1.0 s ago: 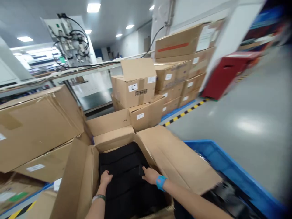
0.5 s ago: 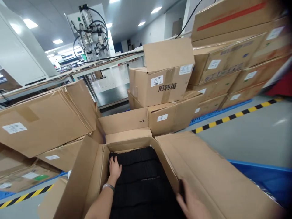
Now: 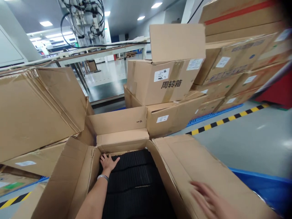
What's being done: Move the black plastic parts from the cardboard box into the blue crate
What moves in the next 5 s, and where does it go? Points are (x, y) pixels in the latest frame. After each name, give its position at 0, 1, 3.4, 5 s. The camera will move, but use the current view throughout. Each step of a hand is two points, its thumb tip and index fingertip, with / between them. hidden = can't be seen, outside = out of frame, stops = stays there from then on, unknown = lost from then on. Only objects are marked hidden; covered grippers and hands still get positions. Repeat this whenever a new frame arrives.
bunch of black plastic parts: (129, 159) (121, 162) hidden outside
left hand: (118, 157)/(109, 156) (120, 169)/(118, 159) unknown
right hand: (172, 180)/(167, 175) (125, 167)/(122, 157) unknown

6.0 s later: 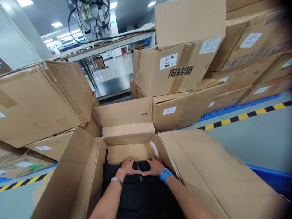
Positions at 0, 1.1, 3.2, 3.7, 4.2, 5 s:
bunch of black plastic parts: (112, 171) (112, 171) (112, 171) (118, 170) stops
few loose black plastic parts: hidden hidden (158, 169) (150, 167) (146, 163) hidden
left hand: (142, 174)/(136, 162) (141, 172)/(139, 162) outside (125, 169)/(120, 162) (126, 179)/(112, 165) (118, 173)/(105, 172)

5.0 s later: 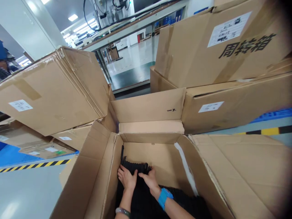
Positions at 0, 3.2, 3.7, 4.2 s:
bunch of black plastic parts: hidden (159, 193) (159, 193) (169, 194)
left hand: (134, 170)/(120, 166) (135, 154)/(139, 149) (173, 179)/(171, 171) (169, 203)/(164, 182)
right hand: (140, 172)/(145, 165) (150, 160)/(150, 161) unknown

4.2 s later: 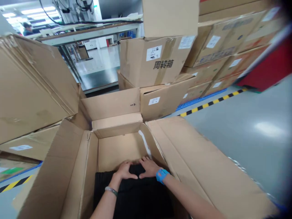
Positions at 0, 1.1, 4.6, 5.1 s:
bunch of black plastic parts: (136, 170) (132, 170) (120, 178) outside
left hand: (137, 180)/(134, 165) (137, 171)/(133, 168) (120, 171)/(121, 171) outside/(248, 211)
right hand: (142, 180)/(139, 164) (136, 179)/(131, 170) (122, 180)/(121, 171) outside

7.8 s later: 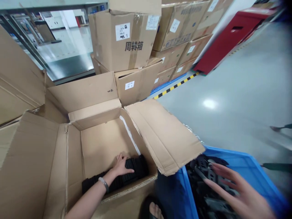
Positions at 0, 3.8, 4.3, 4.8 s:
bunch of black plastic parts: (112, 181) (116, 180) (118, 180) (120, 180)

